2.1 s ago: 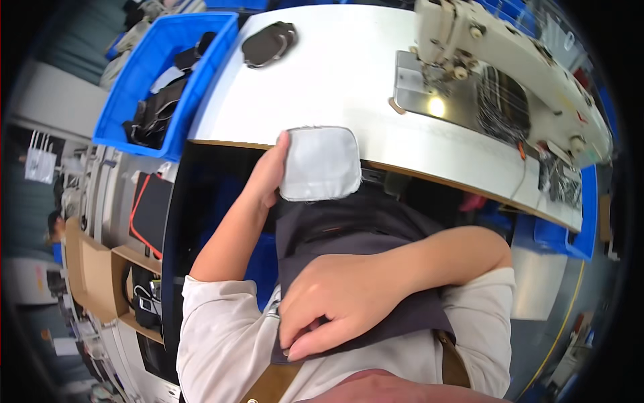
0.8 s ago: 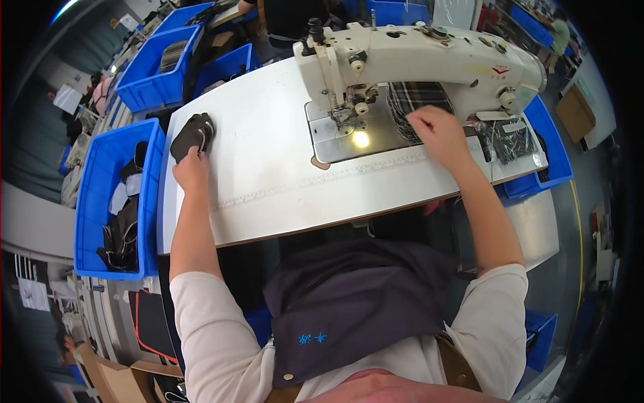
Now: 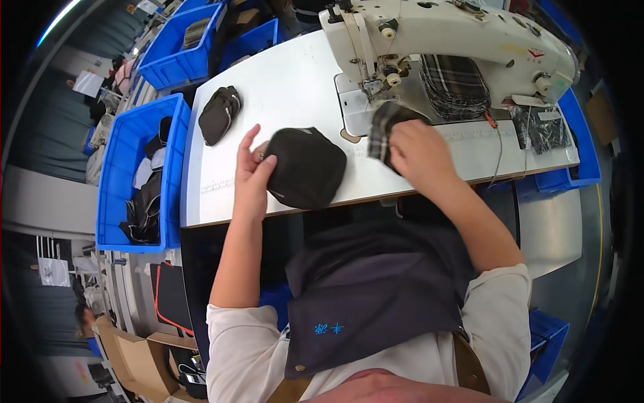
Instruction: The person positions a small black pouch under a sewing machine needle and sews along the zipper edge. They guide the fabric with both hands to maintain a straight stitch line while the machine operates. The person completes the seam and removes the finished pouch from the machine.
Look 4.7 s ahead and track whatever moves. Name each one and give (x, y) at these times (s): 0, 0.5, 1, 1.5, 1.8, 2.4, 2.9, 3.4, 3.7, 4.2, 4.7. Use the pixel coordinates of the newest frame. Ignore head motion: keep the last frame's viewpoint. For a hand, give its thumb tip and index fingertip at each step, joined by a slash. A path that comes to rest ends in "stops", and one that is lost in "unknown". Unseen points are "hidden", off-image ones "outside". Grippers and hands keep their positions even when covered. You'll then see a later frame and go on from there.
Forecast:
black zippered pouch: (304, 167) (344, 203) (346, 225) (373, 215) (355, 205) (351, 205) (329, 194) (331, 145) (336, 143) (335, 144) (342, 144)
plaid fabric panel: (394, 133) (371, 139) (371, 139) (371, 139) (371, 139) (371, 139) (361, 140) (362, 138) (368, 135) hidden hidden
left hand: (269, 157)/(253, 126) (323, 198)/(324, 149) (339, 207)/(337, 217) (341, 222)/(344, 228) (308, 193)/(324, 184) (349, 183)/(350, 183) (322, 161)/(330, 165) (345, 108)/(342, 117) (350, 114)/(351, 119) (350, 120)/(348, 118) (351, 121)/(346, 119)
right hand: (400, 146)/(403, 142) (332, 168)/(339, 188) (345, 216)/(355, 220) (388, 176)/(398, 187) (386, 172)/(368, 181) (370, 215)/(375, 220) (386, 154)/(378, 132) (366, 158)/(360, 139) (379, 148)/(381, 145) (379, 166)/(368, 153) (384, 168)/(376, 154)

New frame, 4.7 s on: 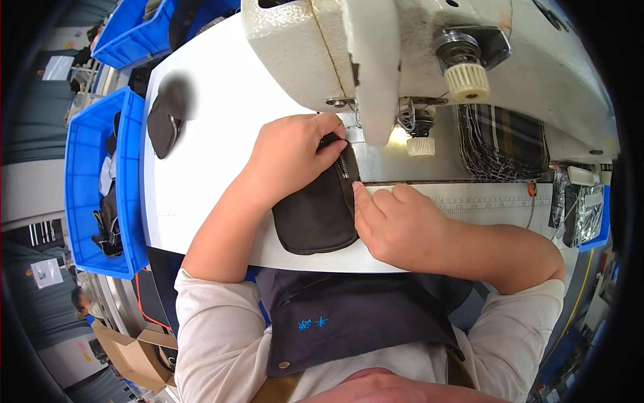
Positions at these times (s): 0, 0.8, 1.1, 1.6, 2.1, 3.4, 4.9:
black zippered pouch: (316, 199) (313, 197) (315, 197) (315, 199) (317, 200) (321, 134) (318, 123)
left hand: (337, 143)/(331, 137) (341, 141)/(333, 133) (340, 140)/(331, 134) (340, 139)/(331, 133) (340, 143)/(328, 136) (354, 187)/(365, 146) (345, 170)/(362, 144)
right hand: (374, 223)/(366, 204) (371, 226)/(361, 200) (373, 224)/(362, 198) (377, 226)/(364, 199) (378, 225)/(365, 200) (386, 181)/(380, 169) (373, 196)/(371, 169)

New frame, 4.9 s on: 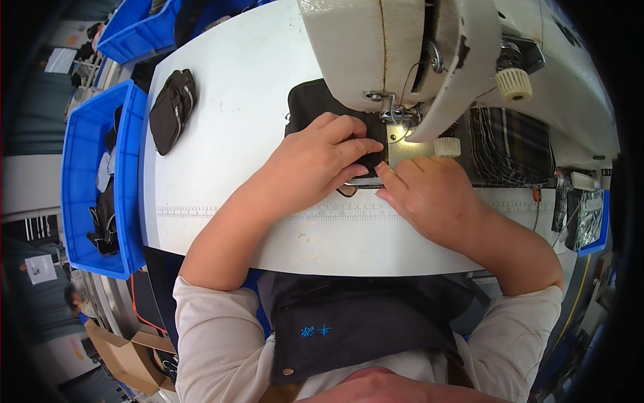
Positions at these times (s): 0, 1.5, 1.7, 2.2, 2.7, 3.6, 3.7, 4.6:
black zippered pouch: (332, 123) (329, 107) (329, 106) (328, 107) (325, 101) (319, 96) (319, 96) (322, 114)
left hand: (358, 172)/(376, 146) (358, 145)/(375, 131) (362, 142)/(372, 131) (365, 143)/(372, 134) (360, 137)/(373, 126) (367, 126)/(370, 121) (367, 127)/(370, 121) (342, 165)/(356, 130)
right hand: (385, 199)/(383, 171) (383, 188)/(377, 157) (384, 187)/(377, 157) (383, 186)/(377, 156) (382, 176)/(379, 145) (378, 165)/(381, 139) (377, 165)/(382, 139) (399, 171)/(369, 148)

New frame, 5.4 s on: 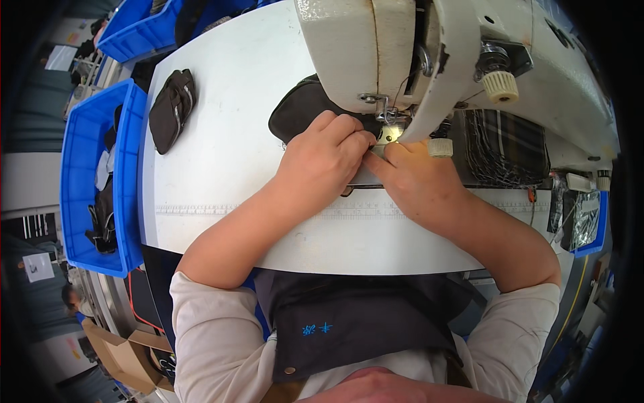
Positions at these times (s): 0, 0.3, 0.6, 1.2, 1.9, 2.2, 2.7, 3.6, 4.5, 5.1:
black zippered pouch: (320, 114) (320, 113) (320, 112) (317, 112) (320, 116) (319, 116) (318, 115) (316, 122) (316, 124) (321, 140)
left hand: (354, 155)/(368, 138) (347, 161)/(371, 137) (349, 159)/(371, 136) (354, 158)/(369, 138) (352, 159)/(370, 141) (351, 161)/(372, 141) (355, 158)/(371, 138) (364, 157)/(370, 133) (347, 176)/(367, 137) (364, 187)/(377, 142)
right hand: (392, 175)/(370, 155) (391, 175)/(369, 154) (392, 174)/(368, 153) (393, 177)/(373, 155) (392, 184)/(373, 157) (395, 184)/(375, 158) (391, 183)/(378, 154) (397, 178)/(383, 153) (382, 194)/(368, 168) (392, 199)/(383, 176)

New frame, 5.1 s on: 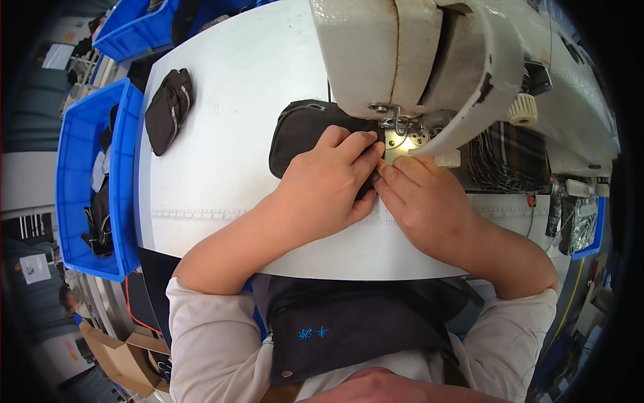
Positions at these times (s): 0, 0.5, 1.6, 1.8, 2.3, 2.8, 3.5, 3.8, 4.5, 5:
black zippered pouch: (322, 144) (326, 144) (328, 131) (329, 131) (329, 135) (330, 135) (331, 134) (329, 136) (327, 136) (327, 125)
left hand: (364, 192)/(379, 146) (355, 177)/(375, 128) (355, 147)/(364, 130) (353, 146)/(365, 132) (364, 162)/(372, 140) (360, 167)/(370, 142) (363, 165)/(368, 146) (361, 174)/(364, 157) (367, 172)/(374, 150) (364, 160)/(371, 142)
right hand: (393, 204)/(384, 180) (389, 197)/(376, 171) (386, 150)/(387, 145) (385, 151)/(387, 147) (382, 157)/(389, 156) (391, 161)/(395, 162) (364, 214)/(364, 185) (361, 225)/(363, 185) (362, 228)/(365, 189) (364, 220)/(363, 180)

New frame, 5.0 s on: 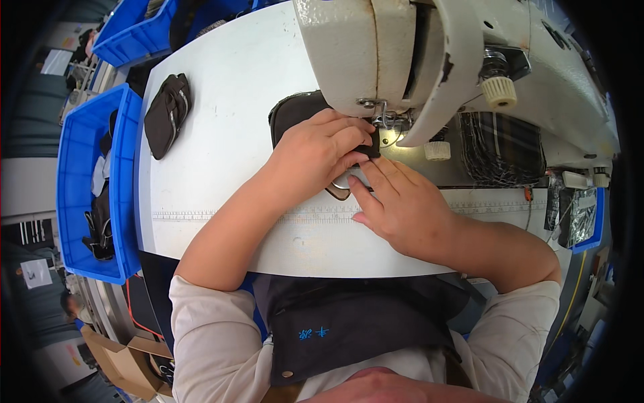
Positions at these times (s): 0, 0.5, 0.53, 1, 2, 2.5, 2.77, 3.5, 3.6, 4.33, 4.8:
black zippered pouch: (322, 126) (321, 125) (321, 125) (321, 124) (317, 117) (312, 110) (312, 108) (313, 114) stops
left hand: (360, 159)/(366, 141) (355, 158)/(363, 143) (356, 157)/(364, 142) (356, 154)/(362, 139) (355, 144)/(359, 134) (359, 135)/(360, 125) (361, 133)/(361, 124) (349, 142)/(353, 131) (349, 141)/(352, 132) (347, 151)/(352, 143) (344, 155)/(352, 146)
right hand: (361, 219)/(359, 179) (360, 218)/(359, 179) (360, 218)/(359, 180) (359, 217)/(358, 179) (357, 209)/(361, 172) (362, 200)/(359, 166) (363, 199)/(359, 164) (362, 196)/(366, 164) (361, 196)/(365, 164) (367, 197)/(367, 170) (385, 182)/(373, 158)

